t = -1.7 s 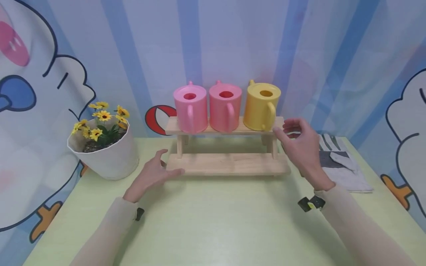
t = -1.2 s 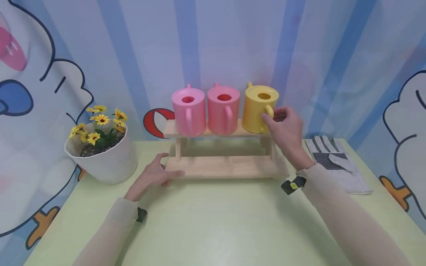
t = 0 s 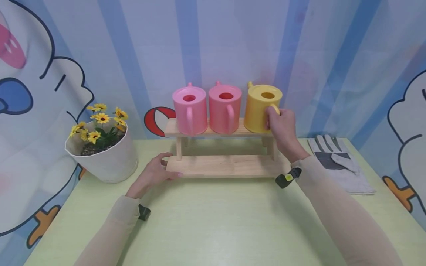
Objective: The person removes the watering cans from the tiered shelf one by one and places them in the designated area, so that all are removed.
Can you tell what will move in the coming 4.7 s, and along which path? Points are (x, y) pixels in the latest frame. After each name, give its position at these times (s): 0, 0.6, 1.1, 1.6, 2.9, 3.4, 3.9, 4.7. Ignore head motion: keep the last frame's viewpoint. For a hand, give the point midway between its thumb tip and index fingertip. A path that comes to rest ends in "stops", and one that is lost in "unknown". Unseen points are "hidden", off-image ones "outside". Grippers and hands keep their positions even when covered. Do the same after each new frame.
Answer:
yellow watering can: (262, 108) (269, 111) (276, 124) (278, 145) (285, 186) (285, 189) (286, 192) (286, 193)
right hand: (263, 116) (274, 121) (284, 135) (288, 157) (293, 196) (293, 200) (291, 203) (287, 205)

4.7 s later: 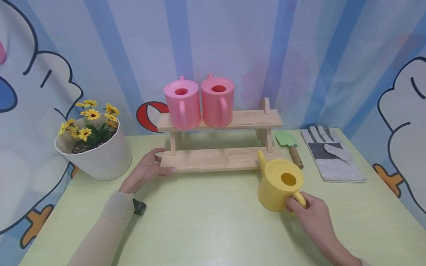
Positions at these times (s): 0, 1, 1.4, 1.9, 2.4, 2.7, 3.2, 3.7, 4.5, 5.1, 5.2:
right hand: (281, 197) (294, 165) (279, 147) (248, 117) (229, 109) (220, 109) (216, 111) (217, 111) (223, 109) (227, 111) (228, 112)

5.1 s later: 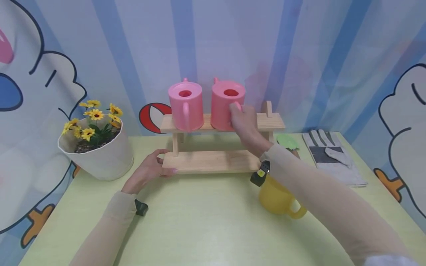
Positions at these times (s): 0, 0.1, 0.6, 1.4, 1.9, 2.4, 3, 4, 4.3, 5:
coral pink watering can: (228, 106) (229, 106) (230, 112) (236, 133) (236, 149) (239, 168) (244, 181) (244, 188) stops
right hand: (230, 113) (231, 115) (234, 123) (240, 145) (240, 163) (243, 180) (245, 192) (245, 201) stops

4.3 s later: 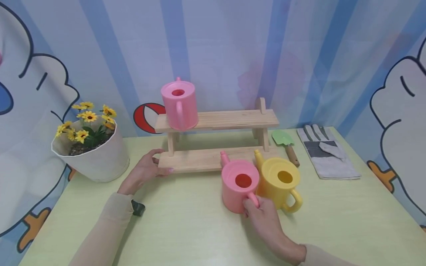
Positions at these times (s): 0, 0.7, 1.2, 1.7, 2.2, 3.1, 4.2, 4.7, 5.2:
right hand: (242, 199) (241, 200) (246, 198) (250, 194) (255, 185) (220, 139) (183, 117) (178, 117) (175, 118)

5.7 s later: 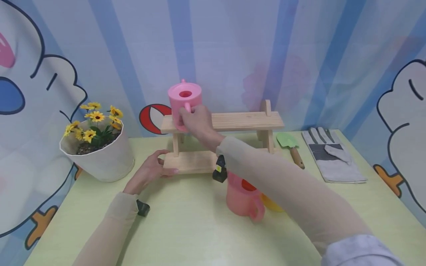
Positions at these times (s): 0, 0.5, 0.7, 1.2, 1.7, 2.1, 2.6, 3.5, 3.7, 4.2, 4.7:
light pink watering can: (186, 106) (187, 106) (187, 107) (188, 107) (190, 110) (189, 117) (191, 131) (197, 163) (198, 170) (199, 180) (199, 187)
right hand: (182, 116) (184, 114) (186, 114) (190, 116) (193, 119) (194, 128) (195, 144) (203, 178) (203, 184) (203, 194) (202, 199)

